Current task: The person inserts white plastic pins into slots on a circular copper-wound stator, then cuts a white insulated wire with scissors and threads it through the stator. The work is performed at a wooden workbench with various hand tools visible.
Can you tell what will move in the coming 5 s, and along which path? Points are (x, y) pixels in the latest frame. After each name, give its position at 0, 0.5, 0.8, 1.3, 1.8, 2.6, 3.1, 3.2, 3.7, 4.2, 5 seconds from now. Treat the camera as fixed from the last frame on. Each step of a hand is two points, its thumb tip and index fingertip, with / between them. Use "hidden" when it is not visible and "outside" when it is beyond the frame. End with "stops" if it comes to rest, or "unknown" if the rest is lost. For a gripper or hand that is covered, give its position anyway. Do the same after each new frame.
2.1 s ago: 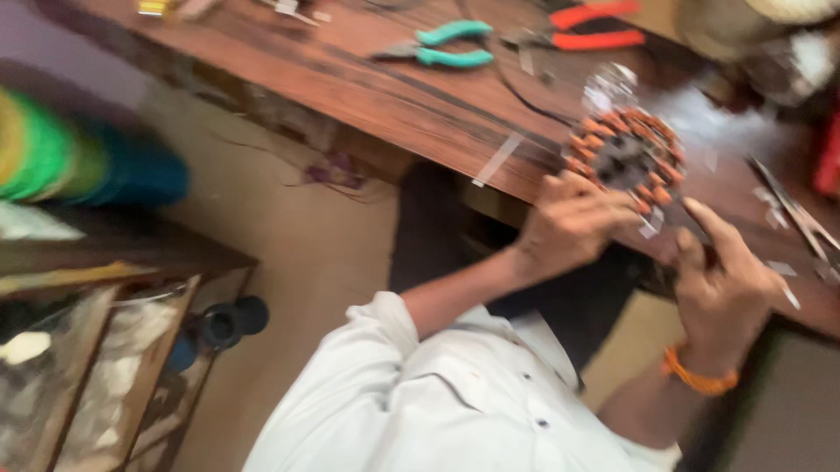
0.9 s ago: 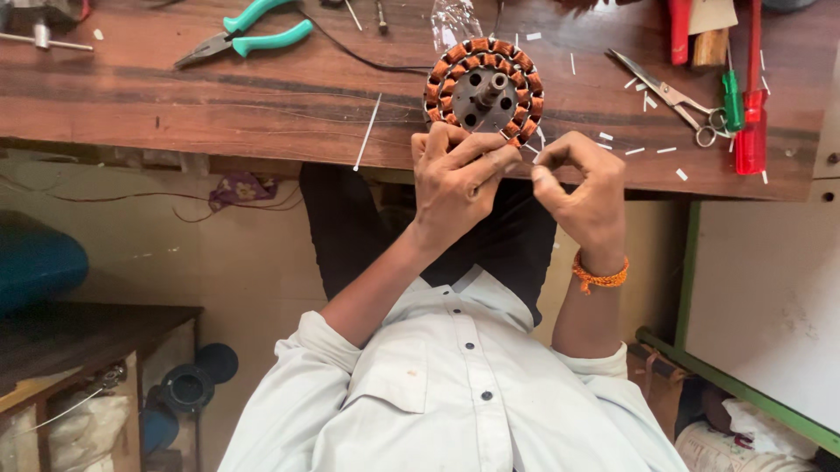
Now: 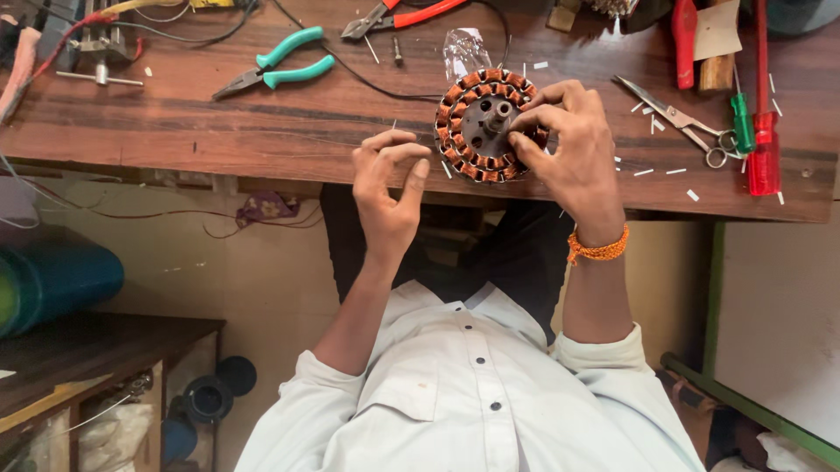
left hand: (424, 163)/(423, 152) (496, 192)/(494, 181) (521, 184)/(514, 175) (489, 211)/(481, 205) (530, 269)/(528, 257) (497, 257)/(499, 250) (488, 214)/(485, 206) (520, 209)/(525, 196) (522, 182)/(511, 135) (532, 186)/(517, 125) (537, 181)/(500, 130)
right hand: (517, 138)/(518, 125) (646, 165)/(637, 165) (642, 196)/(631, 195) (613, 228)/(601, 219) (547, 244)/(557, 242) (506, 257)/(519, 250) (587, 235)/(588, 241) (611, 234)/(605, 236) (551, 187)/(566, 189) (549, 169)/(560, 166) (550, 168)/(557, 165)

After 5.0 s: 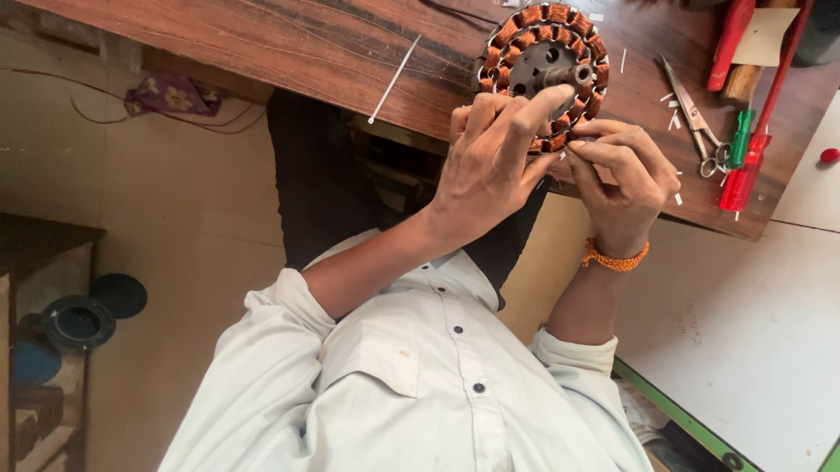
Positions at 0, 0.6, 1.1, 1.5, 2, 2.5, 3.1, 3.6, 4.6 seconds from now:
left hand: (559, 156)/(560, 92) (549, 156)/(559, 129) (552, 149)/(557, 130) (542, 149)/(547, 138) (541, 155)/(547, 149) (546, 146)/(551, 144) stops
right hand: (569, 143)/(583, 143) (566, 142)/(577, 140) (559, 142)/(573, 140) (549, 144)/(566, 137) (550, 222)/(571, 178) (544, 194)/(559, 168) (564, 184)/(577, 184) (564, 169)/(593, 116) (618, 164)/(630, 135)

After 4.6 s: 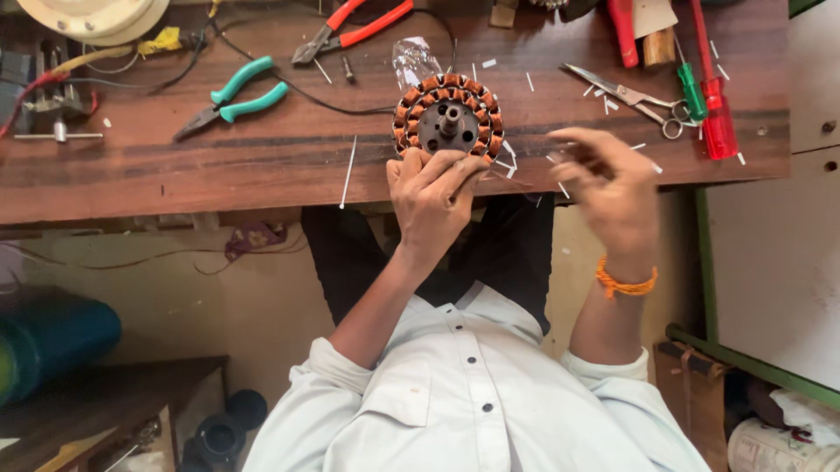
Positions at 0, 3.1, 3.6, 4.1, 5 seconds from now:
long white insulation strip: hidden hidden (402, 157) (459, 213) (423, 259)
left hand: (481, 172)/(483, 163) (144, 6)/(139, 16) (363, 135)/(360, 120) (411, 204)/(401, 177) (311, 244)/(323, 242)
right hand: (556, 160)/(556, 132) (515, 320)/(489, 320) (457, 148)/(457, 116) (550, 151)/(562, 127) (597, 220)/(598, 215)

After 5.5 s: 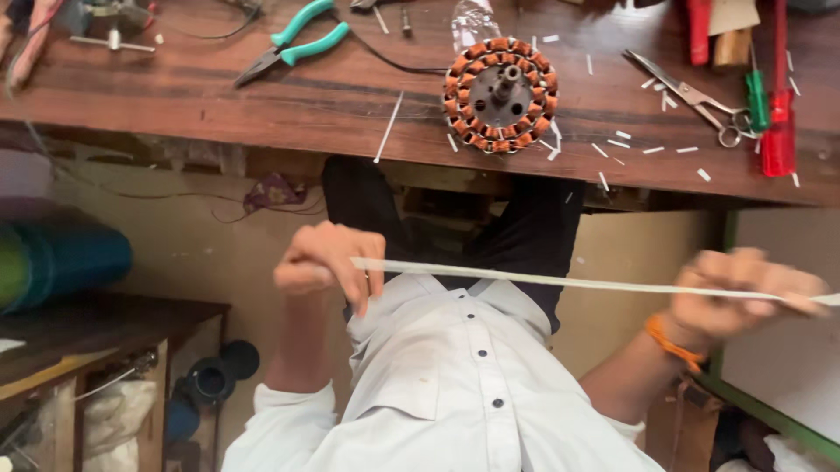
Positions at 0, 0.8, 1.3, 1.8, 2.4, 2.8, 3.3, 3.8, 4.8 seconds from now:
long white insulation strip: (564, 282) (559, 274) (583, 314) (560, 271) (614, 279) (619, 276) (642, 269) (661, 182) (529, 269)
thin metal pin: (381, 20) (381, 20) (381, 20) (381, 20) (381, 20) outside outside (249, 11) (517, 219)
left hand: (321, 275)/(343, 285) (520, 224)/(540, 248) (517, 284)/(533, 306) (500, 215)/(502, 211) outside (389, 8)/outside outside (240, 3)/outside (509, 215)/(520, 212)
right hand: (789, 301)/(778, 307) (659, 322)/(637, 313) (773, 257)/(755, 251) (662, 217)/(648, 221) (729, 258)/(705, 264) (733, 260)/(710, 266) (758, 248)/(735, 256) (790, 166)/(774, 177) (548, 240)/(550, 237)

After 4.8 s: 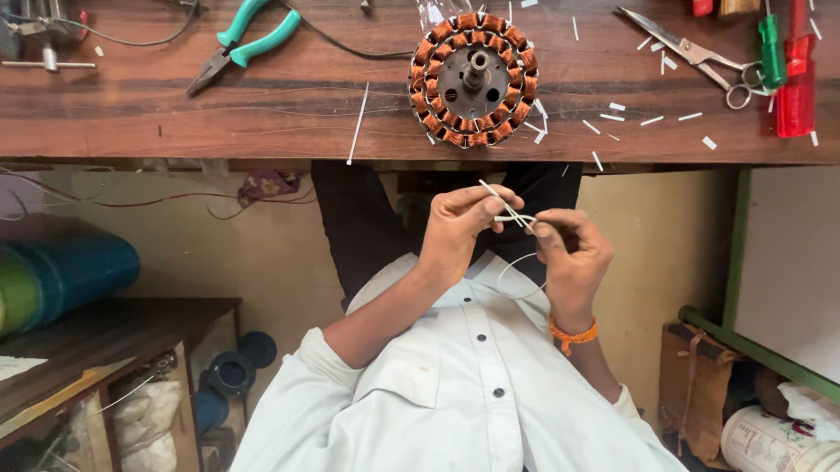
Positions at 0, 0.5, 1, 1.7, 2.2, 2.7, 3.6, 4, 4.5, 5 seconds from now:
long white insulation strip: (522, 256) (554, 243) (556, 232) (516, 233) (542, 218) (571, 205) (596, 206) (591, 210) stops
thin metal pin: (505, 205) (503, 221) (548, 264) (582, 230) hidden hidden outside outside outside outside
left hand: (497, 201)/(509, 196) (490, 210)/(504, 209) (532, 260)/(546, 248) (513, 200)/(524, 208) (558, 191)/(554, 209) (592, 184)/(583, 200) (618, 201)/(604, 213) (612, 209)/(599, 218) stops
right hand: (541, 222)/(544, 219) (650, 205)/(654, 197) (616, 210)/(623, 209) (601, 250)/(604, 233) outside unknown

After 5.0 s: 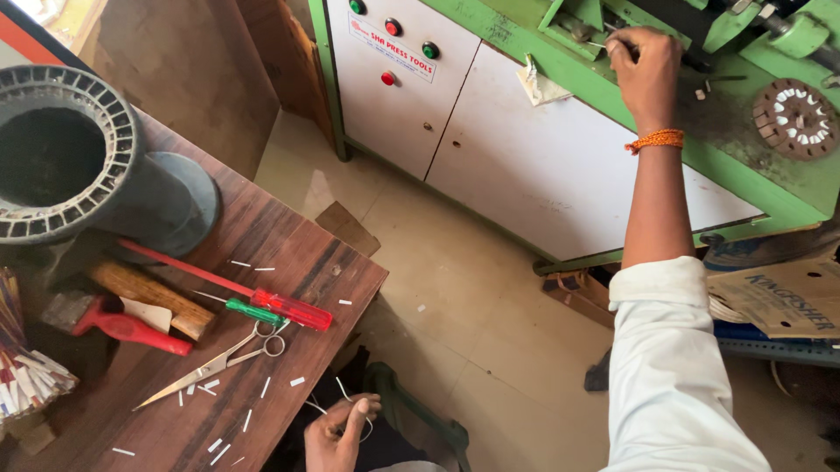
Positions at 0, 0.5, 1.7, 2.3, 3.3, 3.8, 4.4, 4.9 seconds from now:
long white insulation strip: (354, 413) (364, 408) (343, 449) outside outside outside outside outside
thin metal pin: (598, 46) hidden hidden (362, 448) outside outside outside outside
left hand: (364, 399)/(374, 402) (384, 402)/(391, 405) (405, 452)/(400, 447) outside outside outside outside outside

